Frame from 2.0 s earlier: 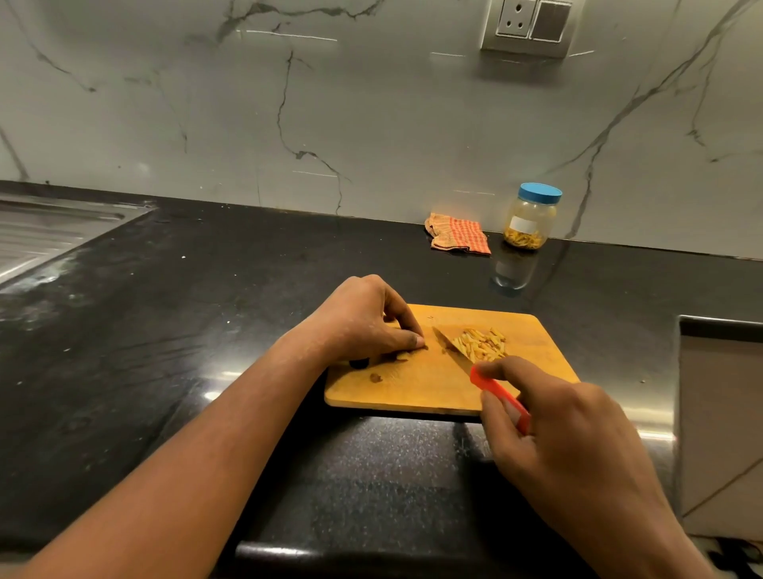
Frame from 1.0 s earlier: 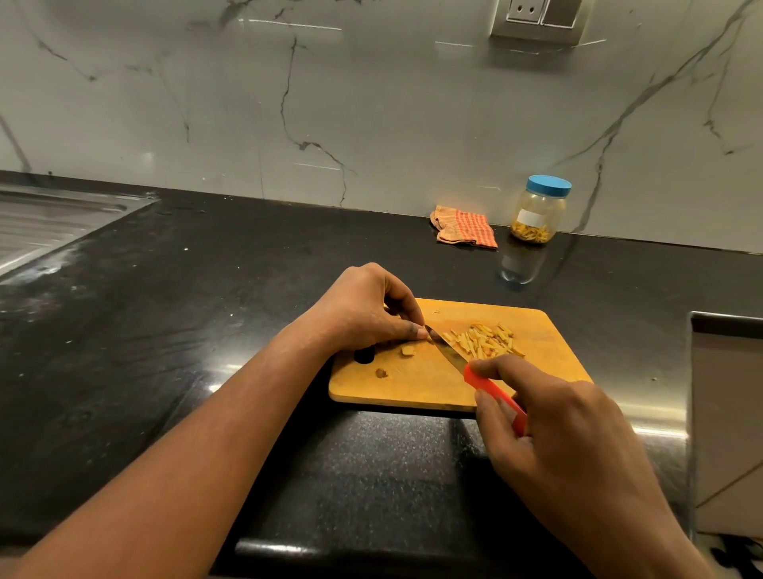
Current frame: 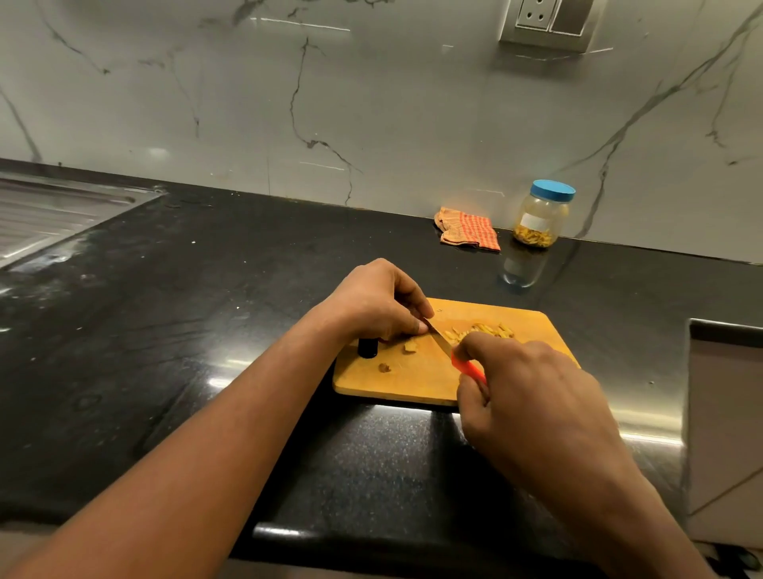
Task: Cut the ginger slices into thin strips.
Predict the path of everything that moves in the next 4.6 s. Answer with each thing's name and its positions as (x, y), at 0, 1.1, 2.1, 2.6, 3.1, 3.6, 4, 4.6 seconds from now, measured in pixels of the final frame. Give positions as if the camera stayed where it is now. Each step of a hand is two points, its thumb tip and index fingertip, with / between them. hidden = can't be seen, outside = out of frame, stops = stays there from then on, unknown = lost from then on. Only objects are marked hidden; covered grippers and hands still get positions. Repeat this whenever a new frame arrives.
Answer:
red-handled knife: (460, 359) (477, 383) (487, 394) (496, 385) (496, 388) (482, 413) (485, 410) (488, 386)
ginger slice: (428, 331) (442, 344) (435, 348) (439, 346) (439, 346) hidden hidden hidden
ginger slice: (410, 347) (410, 347) (410, 347) (410, 347) (409, 347) (413, 335) (419, 345) (440, 350)
left hand: (426, 325)/(436, 314) (443, 340)/(456, 327) (434, 342)/(439, 329) (421, 334)/(436, 316) (403, 348)/(413, 341) (415, 333)/(417, 329) (420, 341)/(425, 337) (438, 344)/(442, 339)
right hand: (455, 364)/(446, 338) (470, 392)/(462, 363) (484, 418)/(473, 386) (498, 414)/(479, 380) (498, 422)/(478, 388) (490, 469)/(476, 424) (492, 462)/(478, 414) (484, 429)/(468, 389)

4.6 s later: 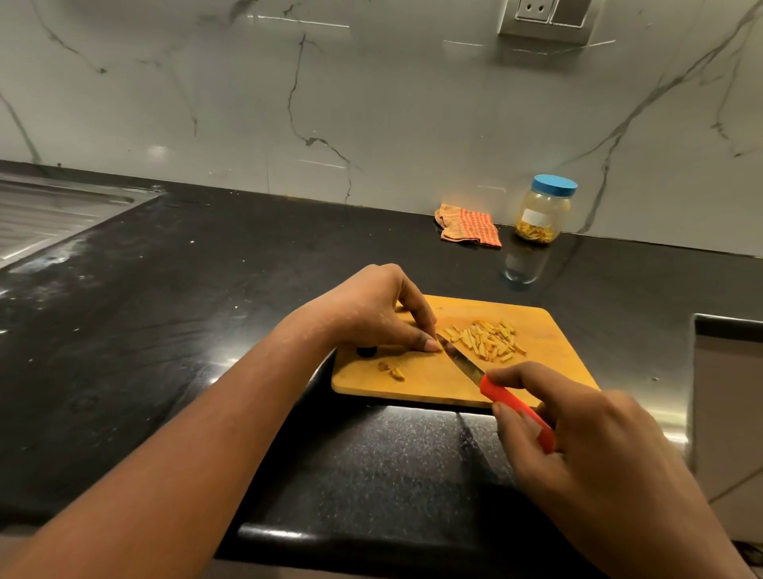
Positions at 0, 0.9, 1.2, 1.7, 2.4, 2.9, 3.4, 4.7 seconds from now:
red-handled knife: (488, 384) (501, 382) (486, 385) (467, 372) (488, 387) (467, 375) (502, 384) (505, 376)
left hand: (438, 341)/(441, 337) (433, 341)/(437, 338) (435, 341)/(438, 338) (429, 344)/(434, 342) (426, 347)/(435, 344) (424, 352)/(435, 347) (422, 347)/(430, 343) (391, 330)/(397, 323)
right hand: (484, 427)/(468, 387) (506, 423)/(489, 379) (482, 424)/(469, 379) (460, 389)/(454, 350) (481, 420)/(465, 375) (459, 390)/(454, 357) (508, 432)/(484, 390) (506, 406)/(497, 373)

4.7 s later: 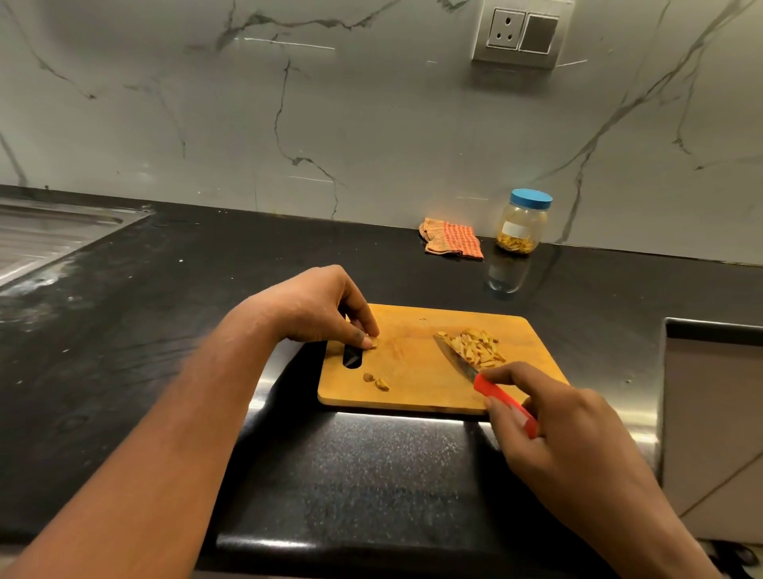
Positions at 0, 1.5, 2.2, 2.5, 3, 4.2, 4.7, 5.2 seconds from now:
red-handled knife: (482, 382) (467, 382) (464, 388) (461, 388) (446, 376) (441, 376) (459, 377) (449, 380)
ginger slice: (372, 343) (412, 352) stops
left hand: (375, 342)/(381, 335) (410, 344)/(413, 338) stops
right hand: (483, 411)/(474, 380) (470, 416)/(462, 379) (468, 424)/(459, 383) (463, 422)/(454, 382) (441, 405)/(433, 368) (436, 399)/(427, 366) (457, 407)/(447, 375) (442, 402)/(437, 373)

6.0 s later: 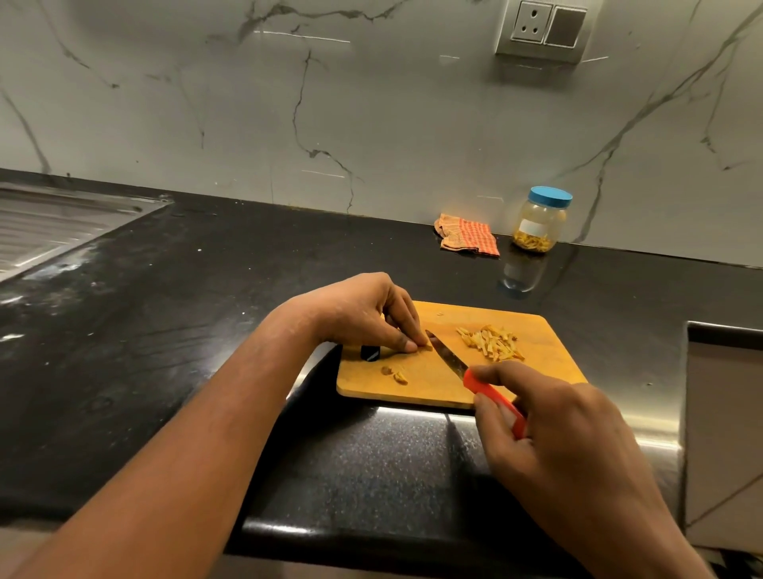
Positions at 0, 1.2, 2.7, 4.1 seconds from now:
red-handled knife: (472, 378) (474, 378) (452, 388) (502, 380)
ginger slice: (426, 347) (424, 347) (411, 340) hidden
left hand: (414, 345)/(428, 344) (411, 347)/(426, 346) (404, 334)/(415, 336) (408, 328)/(416, 329)
right hand: (470, 407)/(459, 375) (474, 410)/(462, 376) (444, 407)/(440, 360) (502, 406)/(496, 377)

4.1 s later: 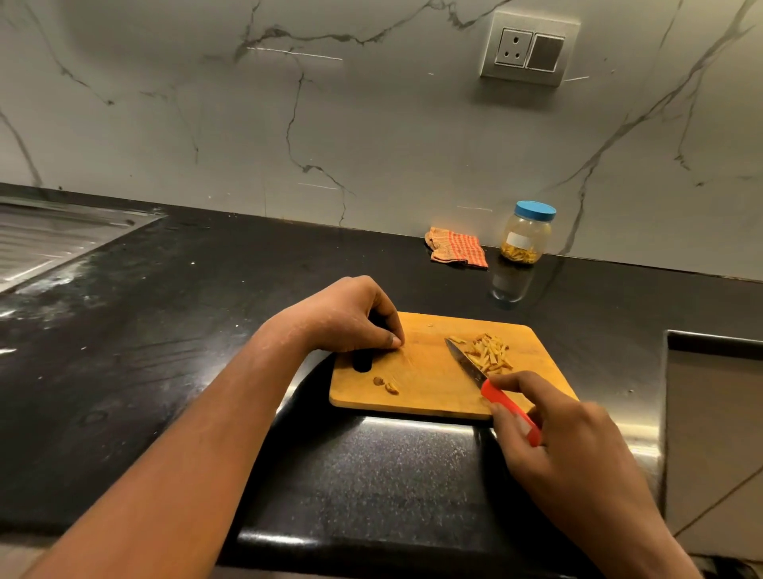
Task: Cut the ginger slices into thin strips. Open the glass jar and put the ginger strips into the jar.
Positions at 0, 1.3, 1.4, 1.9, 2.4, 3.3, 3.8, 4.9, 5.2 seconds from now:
red-handled knife: (489, 389) (404, 347) (412, 341) (469, 359) (476, 368) (399, 339) (402, 363) stops
left hand: (399, 339)/(406, 340) (386, 314)/(396, 313) (391, 315)/(400, 313) (450, 343)/(464, 341) (477, 345)/(490, 343) (386, 300)/(392, 295) (385, 311)/(393, 306) (433, 288)/(439, 270) (504, 254)/(498, 219)
right hand: (489, 415)/(483, 387) (400, 357)/(393, 307) (411, 360)/(403, 307) (472, 390)/(459, 336) (482, 396)/(476, 337) (397, 359)/(394, 327) (392, 356)/(395, 352) (477, 295)/(476, 251) (526, 243)/(527, 215)

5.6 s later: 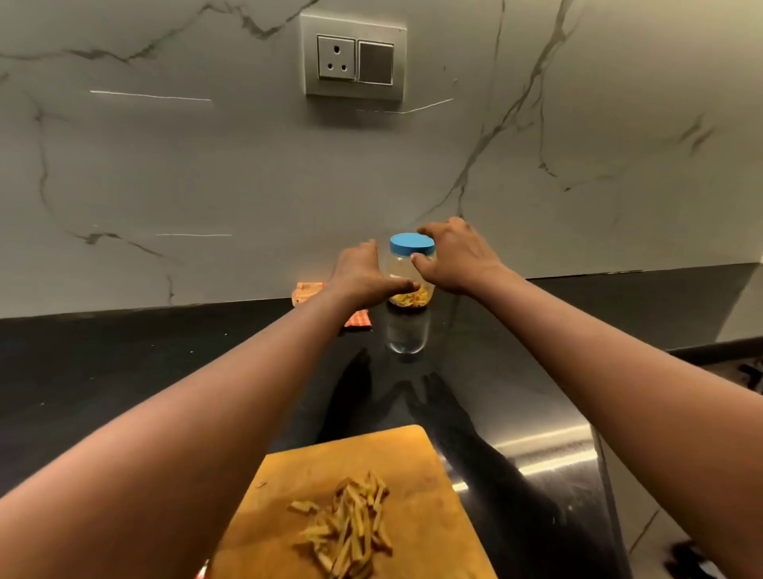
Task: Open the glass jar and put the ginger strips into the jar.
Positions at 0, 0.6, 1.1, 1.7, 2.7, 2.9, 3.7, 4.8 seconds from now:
glass jar: (410, 279) (409, 282) (386, 319) (278, 388) (294, 392) (296, 393) (296, 392) (285, 386)
blue jar lid: (411, 242) (407, 241) (380, 268) (261, 321) (270, 330) (273, 333) (274, 329) (397, 378)
left hand: (419, 281)/(375, 250) (425, 279)/(390, 261) (409, 324)/(382, 293) (297, 391)/(278, 348) (302, 402)/(289, 347) (300, 403)/(288, 349) (300, 400)/(289, 348) (301, 421)/(275, 323)
right hand: (413, 255)/(420, 229) (391, 249)/(417, 240) (358, 277)/(399, 269) (225, 343)/(287, 314) (231, 358)/(256, 298) (246, 365)/(250, 293) (235, 359)/(271, 286) (389, 400)/(394, 339)

